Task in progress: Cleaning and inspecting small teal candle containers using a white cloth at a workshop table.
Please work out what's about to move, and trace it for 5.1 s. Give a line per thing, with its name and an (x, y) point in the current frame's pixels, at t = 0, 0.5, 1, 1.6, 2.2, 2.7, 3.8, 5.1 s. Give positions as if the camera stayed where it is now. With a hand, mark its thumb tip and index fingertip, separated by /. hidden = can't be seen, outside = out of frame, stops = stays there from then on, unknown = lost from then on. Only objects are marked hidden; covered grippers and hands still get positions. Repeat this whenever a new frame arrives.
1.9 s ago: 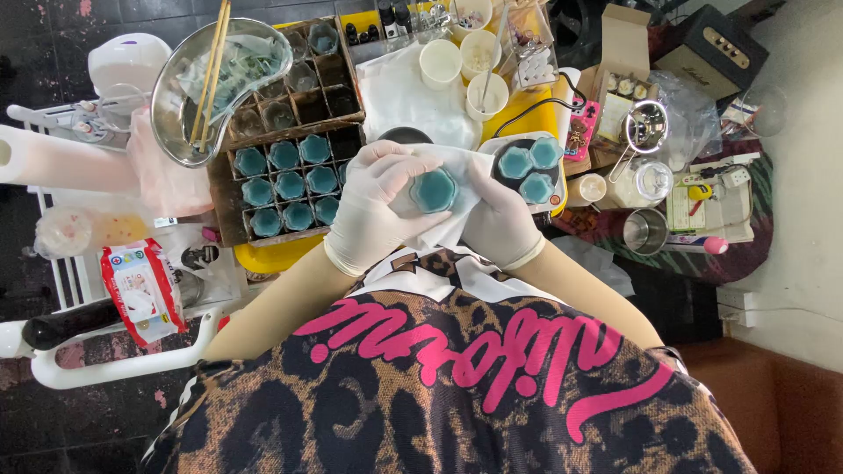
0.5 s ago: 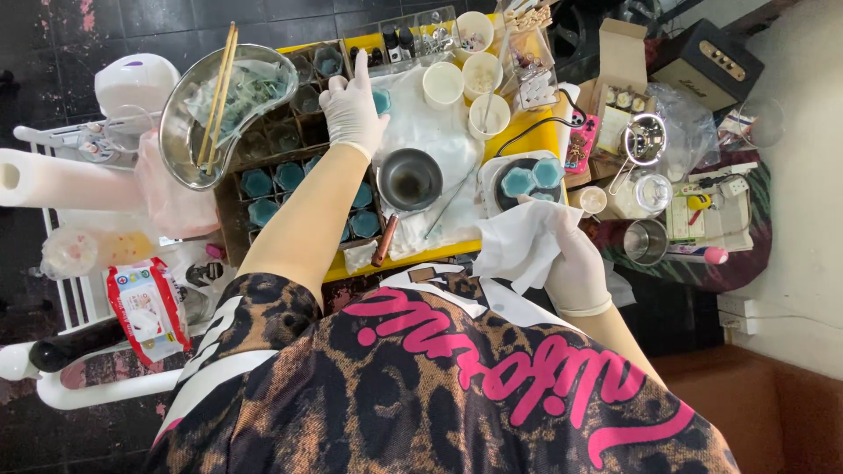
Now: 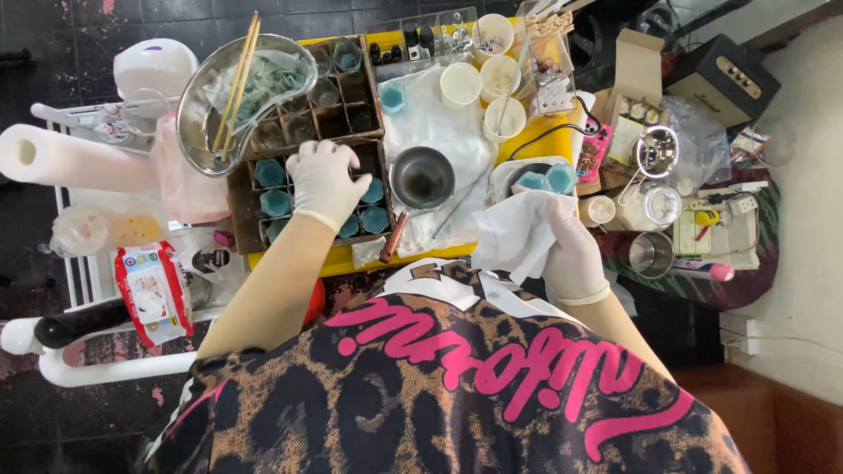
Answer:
teal hexagonal candle glass: (373, 191) (373, 191) (364, 185) (380, 194) (432, 202) (438, 210) (418, 195) (431, 189)
white wiping cloth: (514, 233) (490, 227) (498, 230) (475, 206) (448, 238) (452, 243) (457, 272) (459, 278)
left hand: (370, 178)/(355, 164) (371, 203)/(345, 179) (373, 201)/(345, 183) (373, 207)/(362, 193) (439, 238)/(424, 181) (450, 241)/(431, 193) (442, 210)/(413, 177) (452, 204)/(427, 175)
right hand: (557, 199)/(523, 190) (525, 190)/(490, 184) (529, 195)/(493, 187) (504, 187)/(484, 176) (461, 202)/(427, 169) (471, 210)/(437, 179) (445, 250)/(443, 185) (452, 259)/(444, 192)

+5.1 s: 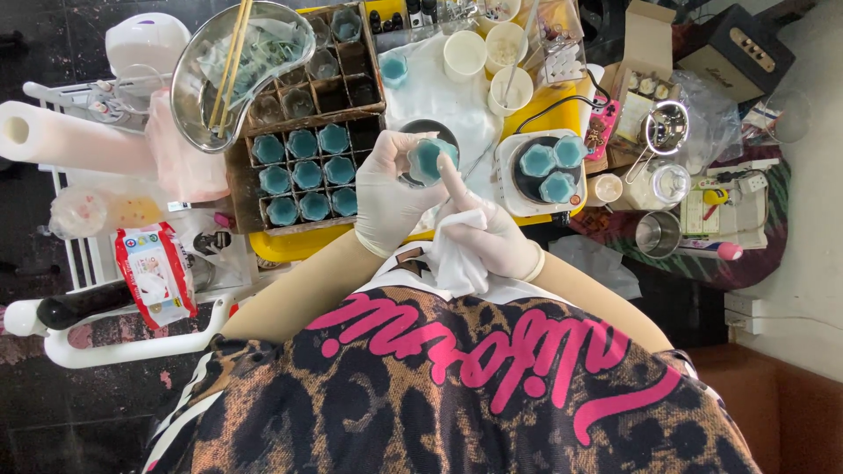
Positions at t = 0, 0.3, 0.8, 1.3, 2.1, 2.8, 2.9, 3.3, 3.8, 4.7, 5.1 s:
teal hexagonal candle glass: (429, 161) (416, 153) (417, 137) (427, 133) (429, 137) (477, 184) (481, 183) (480, 172) (475, 155) (474, 145) (464, 145)
white wiping cloth: (458, 253) (492, 233) (473, 242) (485, 247) (490, 251) (544, 234) (547, 230) (551, 209) (524, 184) (496, 141) (492, 155)
left hand: (450, 176)/(425, 146) (438, 169)/(408, 145) (433, 143)/(413, 134) (440, 135)/(422, 130) (442, 142)/(425, 133) (486, 213)/(478, 150) (487, 212)/(476, 144) (469, 183)/(480, 124) (474, 165)/(468, 112) (489, 168)/(478, 125) (473, 170)/(472, 126)
right hand: (451, 233)/(442, 164) (490, 199)/(479, 151) (476, 214)/(475, 156) (491, 222)/(501, 165) (494, 225)/(486, 178) (543, 209)/(507, 166) (542, 207)/(506, 163) (543, 195)/(508, 145) (526, 161)/(510, 120) (497, 184)/(496, 125) (502, 197)/(489, 160)

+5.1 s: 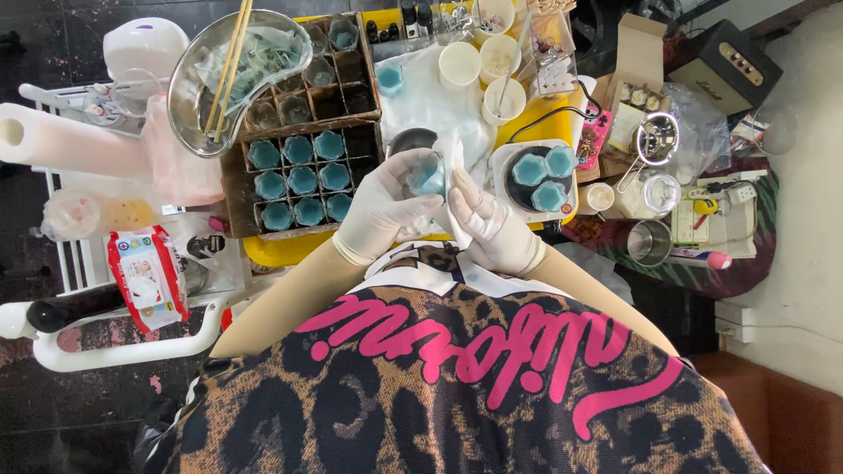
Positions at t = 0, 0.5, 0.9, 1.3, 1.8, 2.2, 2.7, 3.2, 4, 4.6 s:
teal hexagonal candle glass: (425, 175) (445, 188) (457, 195) (461, 200) (482, 177) (478, 178) (460, 212) (456, 201) (422, 149) (423, 152)
white wiping cloth: (454, 184) (472, 199) (467, 203) (453, 211) (452, 208) (455, 207) (461, 250) (476, 242) (445, 246) (446, 249)
left hand: (433, 202)/(433, 156) (449, 217)/(440, 164) (461, 212)/(459, 176) (468, 225)/(460, 177) (466, 223)/(445, 148) (445, 197)/(440, 181) (441, 230)/(481, 192) (452, 237)/(483, 184) (438, 177)/(424, 115) (439, 176)/(426, 122)
right hand: (467, 225)/(450, 191) (506, 171)/(462, 154) (507, 148)/(444, 160) (506, 158)/(459, 161) (515, 141)/(461, 157) (494, 145)/(460, 157) (454, 155)/(412, 169) (474, 143)/(420, 166) (440, 217)/(453, 144) (437, 221)/(449, 152)

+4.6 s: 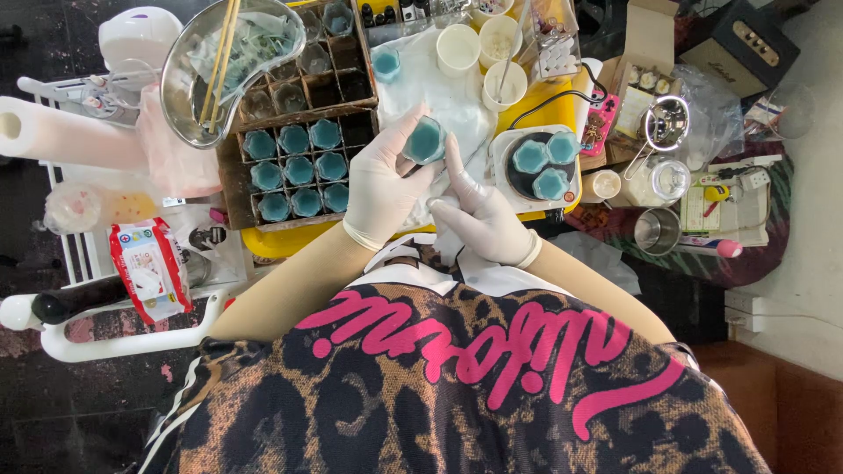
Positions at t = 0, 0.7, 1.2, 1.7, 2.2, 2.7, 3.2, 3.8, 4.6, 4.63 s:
teal hexagonal candle glass: (423, 140) (430, 140) (434, 142) (411, 135) (414, 141) (416, 140) (417, 141) (421, 162) (414, 178) (415, 179)
white wiping cloth: (448, 240) (446, 238) (447, 234) (471, 240) (478, 239) (484, 238) (491, 237) (481, 197) (443, 159) (445, 160)
left hand: (439, 164)/(425, 109) (443, 158)/(426, 106) (451, 160)/(435, 110) (422, 144)/(408, 112) (419, 146)/(410, 120) (421, 144)/(412, 119) (421, 147)/(412, 118) (422, 182)/(420, 132) (430, 190)/(440, 158) (429, 190)/(441, 158)
right hand: (438, 211)/(450, 139) (440, 209)/(454, 139) (443, 205)/(449, 140) (464, 203)/(484, 152) (477, 215)/(471, 161) (471, 215)/(473, 169) (484, 199)/(477, 165) (487, 185)/(468, 152) (450, 214)/(422, 184) (450, 214)/(423, 186)

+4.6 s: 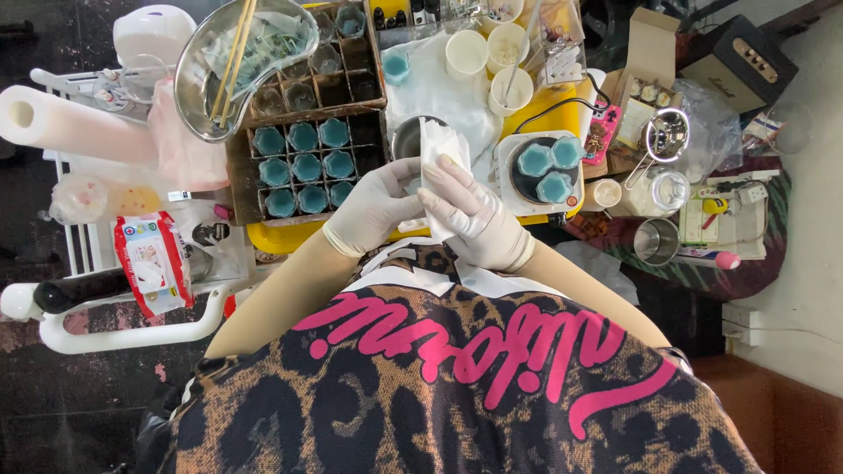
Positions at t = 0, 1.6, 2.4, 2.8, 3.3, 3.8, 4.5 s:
teal hexagonal candle glass: (414, 184) (408, 145) (435, 71) (434, 76) (430, 71) stops
white wiping cloth: (444, 167) (453, 210) (518, 221) (510, 220) (500, 211) (485, 206) (490, 209)
left hand: (428, 196)/(440, 165) (423, 172)/(402, 127) (435, 92)/(428, 50) (435, 97)/(426, 48) (387, 175)/(372, 153) (391, 211)/(365, 192) (374, 195)/(363, 187)
right hand: (447, 221)/(422, 192) (470, 180)/(448, 177) (540, 189)/(509, 180) (533, 184)/(499, 181) (515, 175)/(487, 173) (494, 167)/(466, 167) (505, 174)/(476, 173)

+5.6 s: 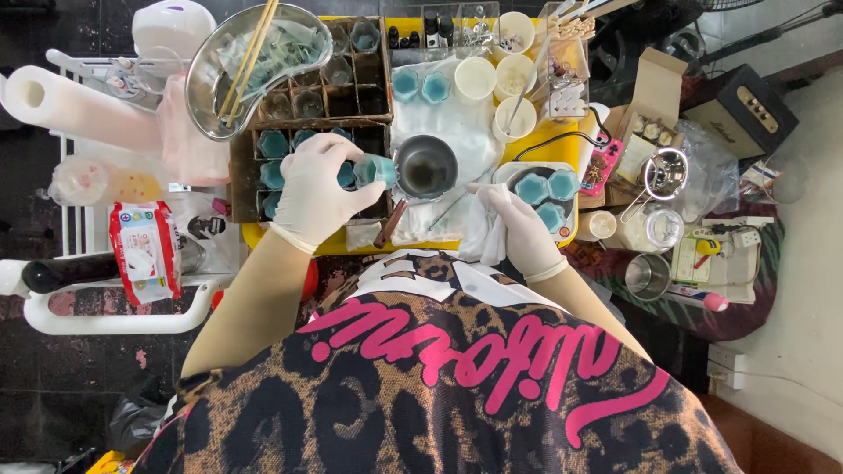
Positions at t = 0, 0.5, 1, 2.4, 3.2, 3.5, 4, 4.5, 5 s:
teal hexagonal candle glass: (375, 171) (420, 190) (434, 175) (462, 195) (450, 215) (451, 212) (448, 204) (449, 207) (447, 199)
white wiping cloth: (485, 230) (479, 225) (465, 218) (498, 211) (485, 212) (471, 232) (477, 230) (482, 218) (460, 238)
left hand: (378, 189)/(363, 166) (401, 190)/(427, 171) (425, 185)/(424, 161) (469, 227)/(462, 156) (433, 234)/(450, 220) (436, 226)/(450, 213) (451, 235)/(423, 157) (447, 227)/(426, 171) (450, 220)/(434, 178)
right hand: (493, 195)/(467, 190) (472, 214)/(462, 182) (456, 226)/(462, 167) (460, 225)/(474, 182) (505, 188)/(471, 157) (507, 206)/(457, 177) (462, 228)/(468, 187) (481, 221)/(485, 187) (460, 238)/(469, 177)

